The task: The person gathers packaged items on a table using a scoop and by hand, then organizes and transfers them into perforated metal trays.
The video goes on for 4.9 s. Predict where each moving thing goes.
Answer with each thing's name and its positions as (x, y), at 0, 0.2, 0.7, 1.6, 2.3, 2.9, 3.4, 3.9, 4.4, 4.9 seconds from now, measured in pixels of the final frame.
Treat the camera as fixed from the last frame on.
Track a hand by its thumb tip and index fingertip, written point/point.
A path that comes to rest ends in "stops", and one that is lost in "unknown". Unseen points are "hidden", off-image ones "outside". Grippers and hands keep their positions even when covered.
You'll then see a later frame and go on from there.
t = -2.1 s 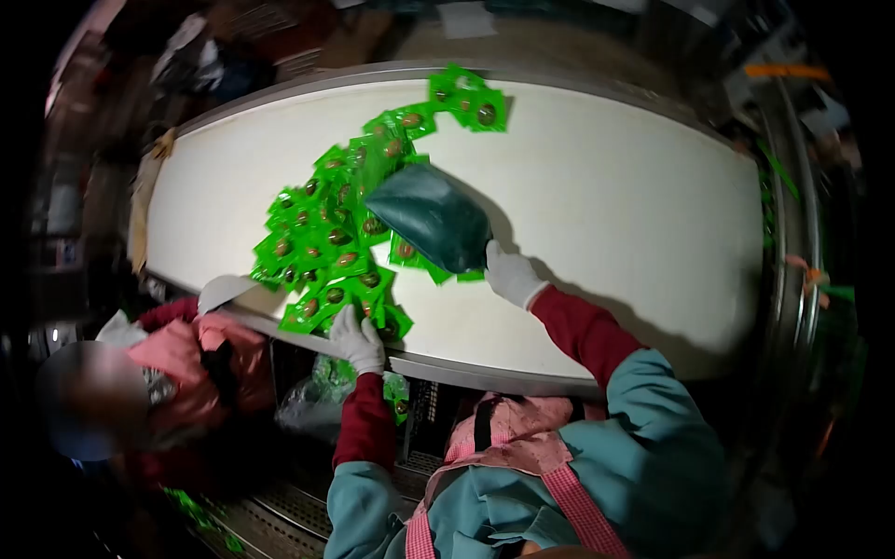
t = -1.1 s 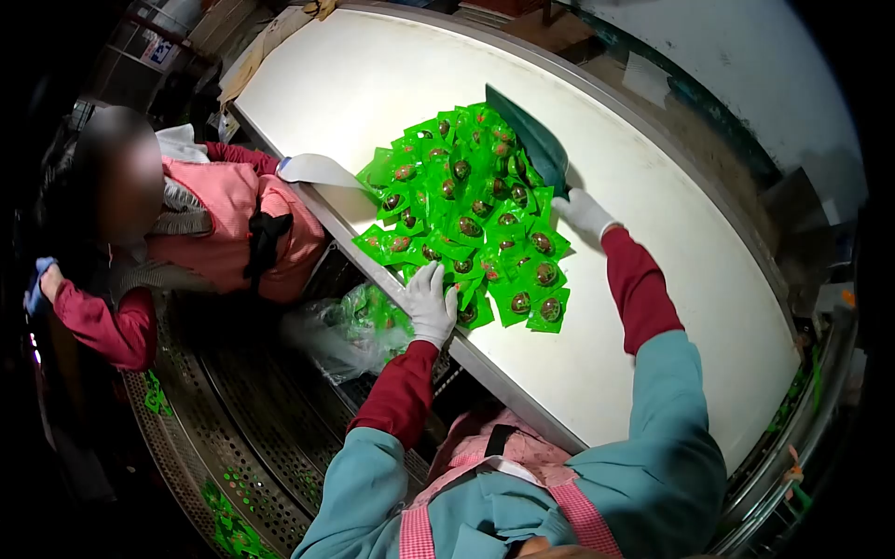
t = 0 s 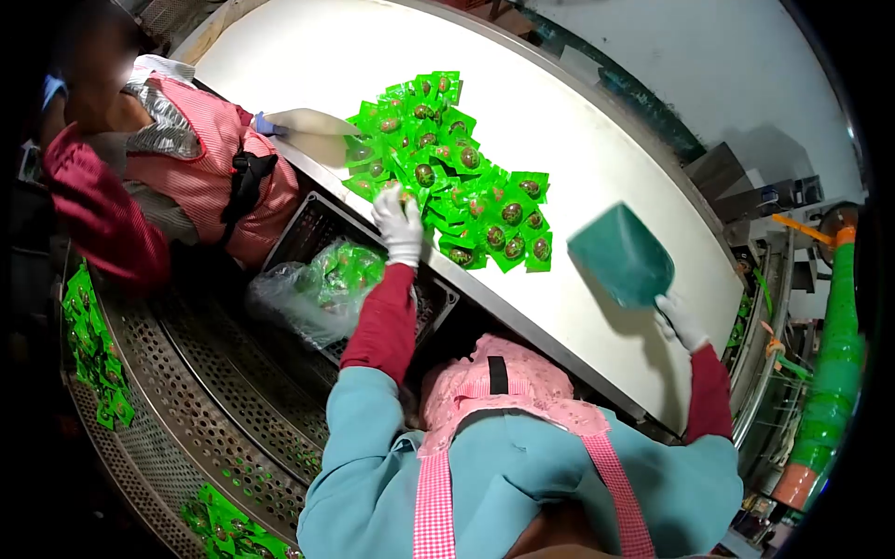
dark green plastic scoop: (624, 257) (603, 282) (510, 207) (531, 252) outside hidden outside (288, 442) (325, 407) (339, 369)
heap of green packets: (475, 207) (480, 213) (460, 198) (461, 179) (188, 510) outside outside outside outside hidden
single green packet: hidden hidden hidden hidden hidden hidden outside (352, 550) outside hidden
left hand: (414, 202)/(397, 186) (432, 165)/(403, 142) (470, 159)/(447, 147) (473, 155)/(426, 150) outside/(175, 552) outside outside (322, 536)/(307, 528) outside outside
right hand: (659, 297)/(656, 304) (647, 306)/(647, 315) (510, 214)/(512, 227) (539, 265)/(536, 269) outside unknown

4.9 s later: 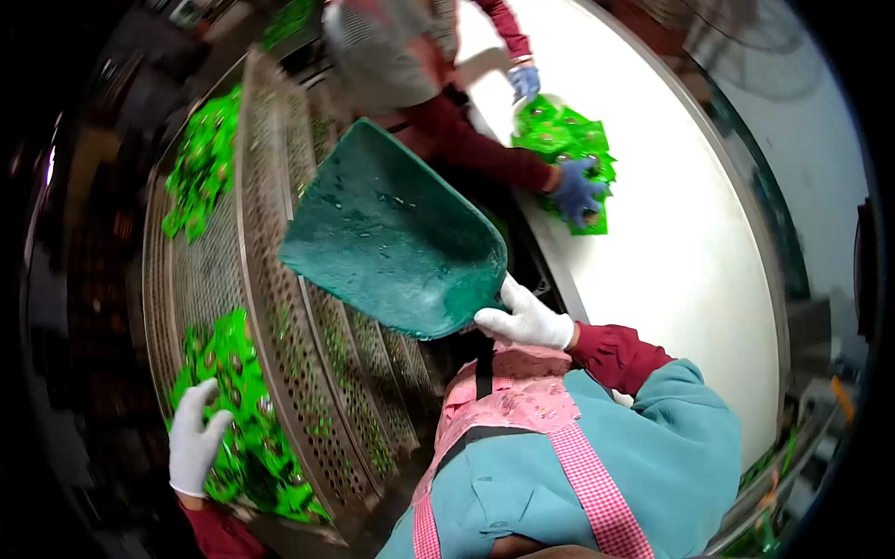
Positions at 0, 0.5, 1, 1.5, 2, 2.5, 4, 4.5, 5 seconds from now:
dark green plastic scoop: (399, 235) (595, 238) (655, 258) (650, 156) (668, 207) (636, 245) (414, 175) (196, 453) (146, 410)
small bunch of green packets: hidden hidden hidden hidden (573, 167) (573, 164) (406, 181) (200, 445) (212, 478)
left hand: (223, 417)/(211, 383) (396, 280)/(402, 251) (401, 292)/(404, 270) (400, 286)/(402, 266) (416, 290)/(418, 259) (531, 173)/(521, 127) (437, 416)/(432, 405) (374, 514)/(374, 506) (270, 533)/(255, 530)
right hand: (477, 317)/(472, 267) (601, 312)/(602, 339) (644, 302)/(639, 319) (645, 194)/(653, 205) (672, 252)/(671, 266) (663, 288)/(661, 294) (494, 208)/(498, 215) (204, 429)/(208, 422) (170, 398)/(162, 382)

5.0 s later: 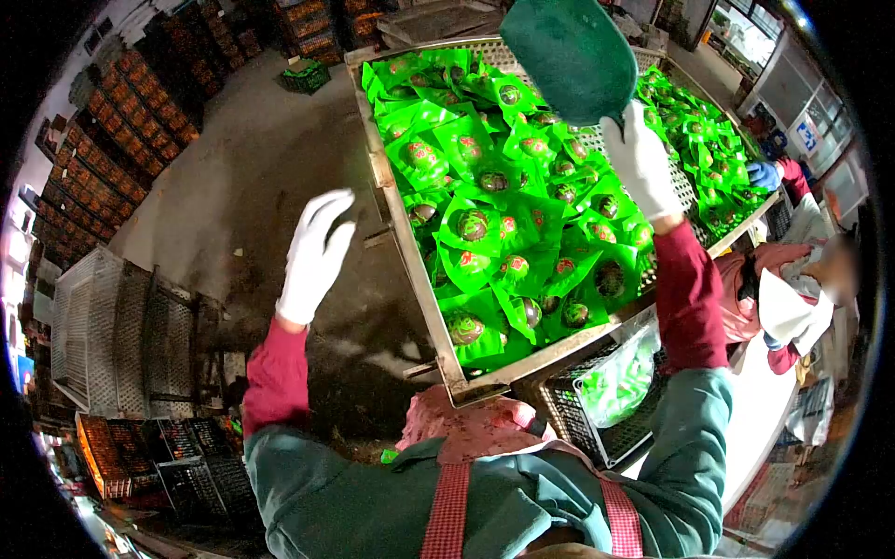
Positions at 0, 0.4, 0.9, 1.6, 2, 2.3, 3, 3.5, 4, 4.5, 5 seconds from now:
dark green plastic scoop: (571, 59) (580, 67) (653, 84) (627, 76) (629, 80) (618, 80) hidden hidden (599, 124) (617, 104) (635, 67)
left hand: (348, 227)/(349, 199) (461, 169)/(464, 132) (450, 148)/(448, 136) (455, 78)/(465, 72) (405, 56)/(398, 46) (437, 65)/(439, 56) (482, 88)/(487, 67) (506, 344)/(526, 327) (547, 287)/(580, 253) (557, 328)/(598, 294) (555, 244)/(577, 225)
right hand: (604, 121)/(621, 115) (601, 135)/(615, 132) (650, 128)/(647, 139) (632, 130)/(631, 136) (637, 127)/(635, 135) (631, 127)/(629, 137) (627, 134)/(624, 130) (626, 135)/(622, 134) (631, 133)/(629, 140) (628, 132)/(627, 140) (633, 124)/(631, 131)

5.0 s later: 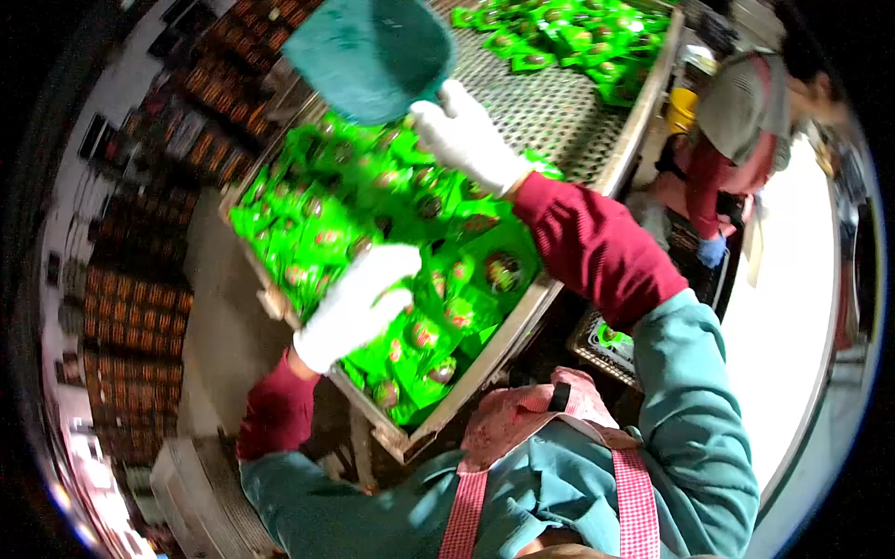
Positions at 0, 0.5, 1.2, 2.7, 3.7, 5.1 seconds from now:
dark green plastic scoop: (373, 53) (373, 46) (775, 371) outside (744, 485) outside
left hand: (402, 297)/(415, 263) (436, 345)/(459, 314) (718, 342)/(723, 328) (695, 474)/(704, 463) (702, 461)/(720, 455) (695, 468)/(706, 476)
right hand: (413, 110)/(431, 108) (446, 137)/(438, 132) (741, 416)/(729, 408) outside (702, 503)/(711, 508) outside

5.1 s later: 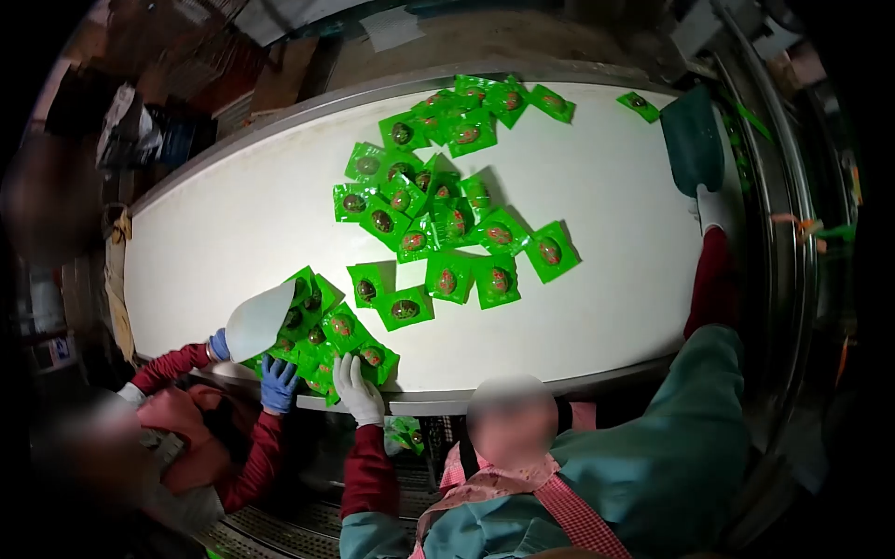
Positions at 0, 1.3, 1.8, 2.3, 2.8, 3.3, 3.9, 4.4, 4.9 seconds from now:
dark green plastic scoop: (692, 143) (538, 210) (408, 325) (573, 321) (398, 366) (417, 380) (426, 382) (421, 410) outside
heap of green packets: (441, 224) (409, 295) (378, 337) (398, 326) (375, 331) (384, 335) (397, 332) (385, 334) (265, 528)
right hand: (698, 185)/(695, 197) (578, 264)/(598, 225) (478, 348)/(471, 316) (628, 348)/(628, 328) (410, 370)/(421, 375) (430, 385)/(434, 391) (439, 381)/(444, 385) (432, 409)/(444, 415) outside

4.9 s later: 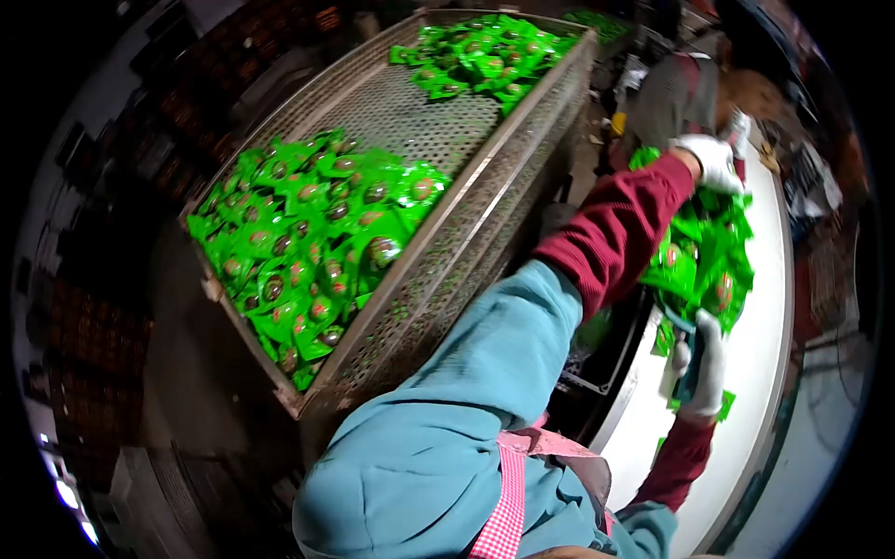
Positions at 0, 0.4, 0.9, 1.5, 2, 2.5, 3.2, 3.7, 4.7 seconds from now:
dark green plastic scoop: (688, 307) (466, 144) (387, 110) (503, 106) (599, 256) (619, 375) (651, 455) (646, 460) (644, 467)
heap of green packets: (696, 245) (452, 97) (371, 169) (397, 178) (416, 159) hidden hidden hidden hidden
left hand: (740, 200)/(719, 173) (449, 33)/(426, 28) (310, 196)/(309, 174) (375, 182)/(374, 141) (443, 197)/(454, 170) (446, 117)/(452, 111) (571, 299)/(583, 288) (566, 293)/(575, 281) (564, 299)/(575, 287)
right hand: (706, 312)/(690, 324) (485, 124)/(486, 156) (430, 153)/(440, 103) (535, 181)/(563, 136) (605, 342)/(627, 316) (621, 432)/(641, 409) (623, 489)/(615, 487) (616, 483)/(604, 481) (614, 483)/(604, 480)

